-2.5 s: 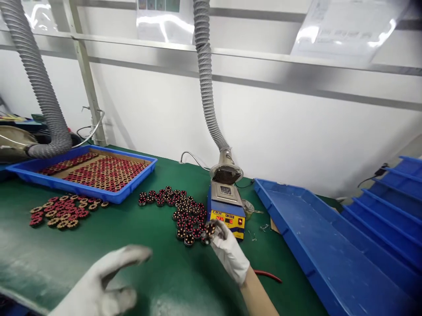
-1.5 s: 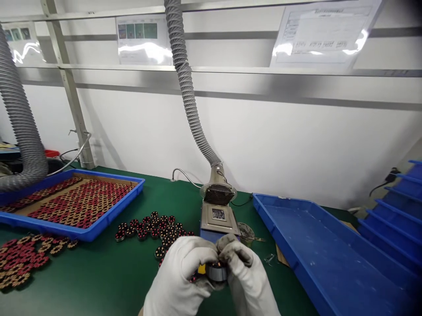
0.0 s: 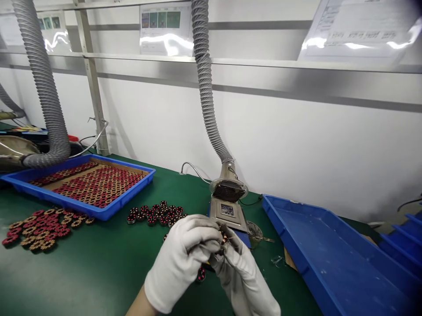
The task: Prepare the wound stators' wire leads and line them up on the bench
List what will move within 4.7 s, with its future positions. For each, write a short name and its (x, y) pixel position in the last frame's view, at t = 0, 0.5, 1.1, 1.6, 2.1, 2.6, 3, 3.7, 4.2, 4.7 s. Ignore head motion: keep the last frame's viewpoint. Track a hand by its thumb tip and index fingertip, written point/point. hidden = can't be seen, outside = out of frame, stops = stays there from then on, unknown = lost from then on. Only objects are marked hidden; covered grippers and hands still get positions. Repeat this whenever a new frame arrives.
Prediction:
copper-wound stator with steel ring: (221, 243) (214, 246) (217, 243) (210, 244) (212, 241) (222, 242) (216, 249) (221, 251) (215, 251) (222, 246)
left hand: (212, 245)/(224, 241) (205, 237)/(213, 239) (210, 250)/(218, 234) (190, 228)/(196, 224) (197, 232)/(204, 225) (211, 254)/(218, 226) (189, 230)/(197, 229) (200, 249)/(214, 245) (219, 242)/(222, 225) (207, 237)/(208, 226)
right hand: (225, 244)/(223, 225) (220, 244)/(217, 228) (225, 241)/(216, 227) (219, 247)/(213, 231) (218, 242)/(213, 227) (238, 238)/(219, 232) (229, 246)/(213, 235) (234, 251)/(223, 231) (209, 255)/(223, 252) (220, 252)/(230, 253)

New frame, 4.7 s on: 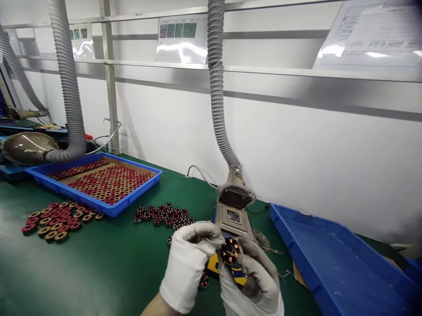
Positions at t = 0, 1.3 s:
copper-wound stator with steel ring: (230, 251) (218, 254)
left hand: (215, 240)/(217, 230) (209, 231)/(208, 217)
right hand: (228, 257)/(238, 260) (214, 260)/(226, 261)

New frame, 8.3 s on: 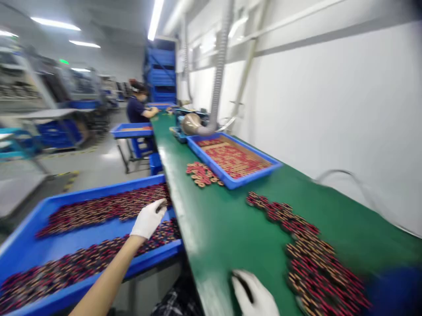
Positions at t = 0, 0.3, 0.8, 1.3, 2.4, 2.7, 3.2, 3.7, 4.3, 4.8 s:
left hand: (167, 208)/(166, 202) (283, 289)/(298, 281) outside unknown

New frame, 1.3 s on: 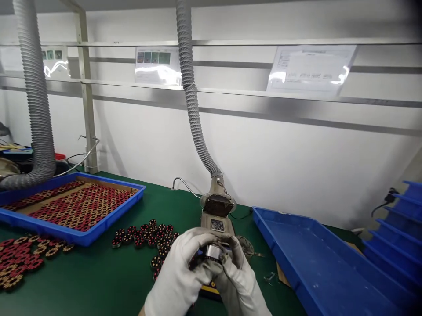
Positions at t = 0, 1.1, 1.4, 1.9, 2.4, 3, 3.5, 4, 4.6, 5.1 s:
copper-wound stator with steel ring: (213, 253) (213, 269) (210, 260) (200, 256) (198, 257) (198, 255) (205, 252) (201, 256) (202, 263) (196, 268)
left hand: (212, 261)/(218, 240) (212, 278)/(215, 255) (208, 267)/(212, 248) (188, 243)/(195, 248) (184, 250)/(192, 247) (187, 254)/(195, 242) (196, 268)/(204, 243) (183, 259)/(195, 246) (182, 263)/(194, 258) (199, 252)/(203, 235)
right hand: (226, 254)/(225, 239) (223, 262)/(227, 260) (220, 257)/(219, 238) (208, 257)/(203, 239) (206, 255)/(200, 240) (201, 255)/(198, 241) (216, 247)/(206, 243) (211, 254)/(202, 240) (212, 262)/(203, 244) (192, 272)/(199, 264)

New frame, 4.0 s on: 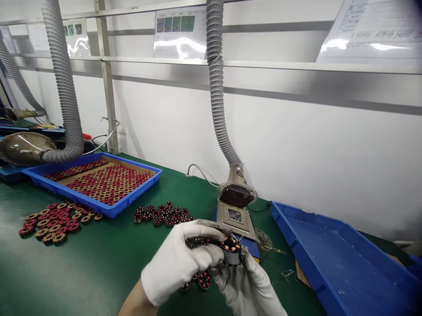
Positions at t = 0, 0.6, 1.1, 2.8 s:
copper-wound stator with steel ring: (231, 250) (233, 257) (226, 262) (220, 253)
left hand: (211, 249)/(223, 238) (210, 254)/(225, 251) (230, 246)/(233, 227) (205, 220)/(204, 211)
right hand: (244, 251)/(231, 232) (246, 260)/(231, 236) (218, 263)/(232, 260) (211, 264)/(229, 256)

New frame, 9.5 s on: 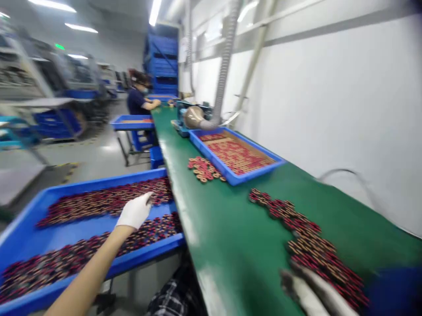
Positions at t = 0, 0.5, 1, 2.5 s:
left hand: (154, 202)/(154, 196) outside unknown

